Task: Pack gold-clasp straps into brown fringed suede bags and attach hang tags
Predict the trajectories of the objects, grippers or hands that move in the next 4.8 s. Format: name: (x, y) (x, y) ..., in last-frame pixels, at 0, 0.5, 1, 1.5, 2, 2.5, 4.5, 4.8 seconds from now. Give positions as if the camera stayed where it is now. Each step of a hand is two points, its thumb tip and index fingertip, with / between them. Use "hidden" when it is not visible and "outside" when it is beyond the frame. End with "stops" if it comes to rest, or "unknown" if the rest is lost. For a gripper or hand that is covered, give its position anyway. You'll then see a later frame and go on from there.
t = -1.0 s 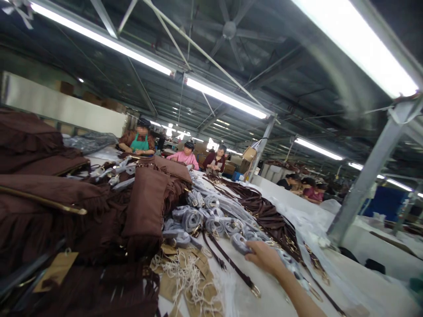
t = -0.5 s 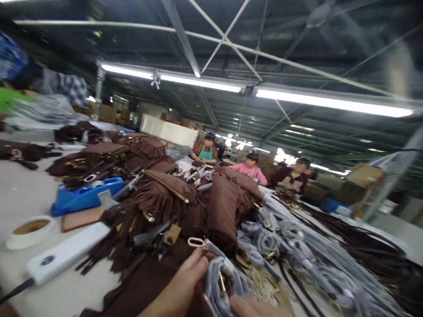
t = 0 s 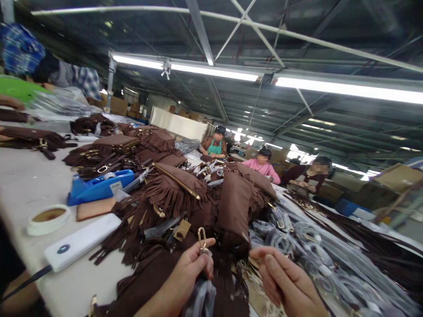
coiled plastic-wrapped strap with gold clasps: (202, 297) (213, 302) (215, 275) (210, 291) (215, 297) (223, 305) hidden outside
brown fringed suede bag: (153, 282) (153, 282) (153, 282) (153, 282) (153, 282) (153, 282) outside (193, 311)
left hand: (213, 252)/(216, 241) (234, 272)/(232, 292) (220, 252)/(224, 269) (223, 264)/(225, 271) (219, 259)/(224, 272) (223, 271)/(235, 260) outside/(215, 308) outside
right hand: (262, 258)/(245, 258) (229, 242)/(234, 259) (226, 236)/(229, 253) (230, 231)/(227, 241) (241, 276)/(252, 303) (235, 267)/(232, 286) outside outside

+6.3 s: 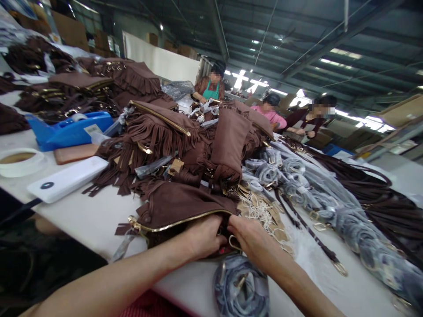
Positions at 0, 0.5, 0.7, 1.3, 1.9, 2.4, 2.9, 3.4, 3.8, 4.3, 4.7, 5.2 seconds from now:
coiled plastic-wrapped strap with gold clasps: (241, 287) (245, 284) (245, 285) (242, 288) (242, 292) (241, 290) (237, 275) (239, 266) (239, 273) (239, 275) (236, 276) (232, 274)
left hand: (224, 237)/(228, 221) (220, 228)/(225, 232) (216, 224)/(221, 232) (216, 225)/(218, 230) (223, 224)/(217, 229) (217, 223)/(217, 227) (220, 221)/(221, 227) (227, 227)/(223, 224) (228, 234)/(225, 240) (225, 237)/(224, 243) (222, 236)/(225, 245) (220, 237)/(222, 247)
right hand: (232, 228)/(232, 237) (232, 227)/(232, 233) (234, 231)/(235, 239) (235, 234)/(235, 235) (234, 229)/(232, 228) (231, 230)/(228, 233) (228, 236)/(227, 235) (233, 225)/(232, 223) (234, 234)/(235, 234) (233, 238)/(233, 241) (234, 238)/(233, 244) (239, 242)/(234, 249)

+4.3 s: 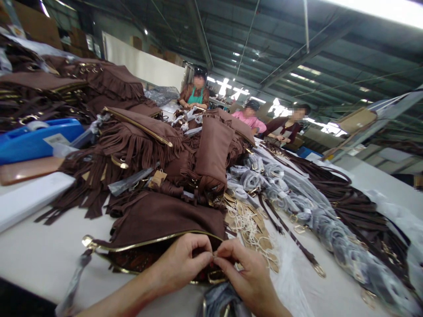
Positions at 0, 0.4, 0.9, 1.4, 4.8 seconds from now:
brown fringed suede bag: (164, 229) (162, 230) (163, 231) (164, 232) (168, 246)
left hand: (210, 260)/(208, 267) (206, 259)/(210, 268) (205, 259)/(207, 271) (208, 254)/(206, 269) (81, 278)/(89, 280)
right hand: (218, 258)/(218, 262) (219, 259)/(218, 266) (224, 263)/(218, 272) (218, 256)/(216, 264) (80, 296)/(86, 281)

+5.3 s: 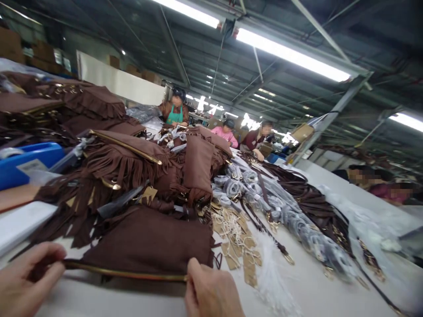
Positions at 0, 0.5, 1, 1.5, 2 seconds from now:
brown fringed suede bag: (151, 247) (167, 246) (157, 243) (152, 243) (152, 245)
kraft hang tag with white string: hidden hidden (236, 257) (234, 253) (246, 239)
right hand: (196, 286)/(190, 279) (241, 266)/(237, 275) (233, 293)/(229, 303) (234, 250)/(231, 254) (258, 201)/(257, 211)

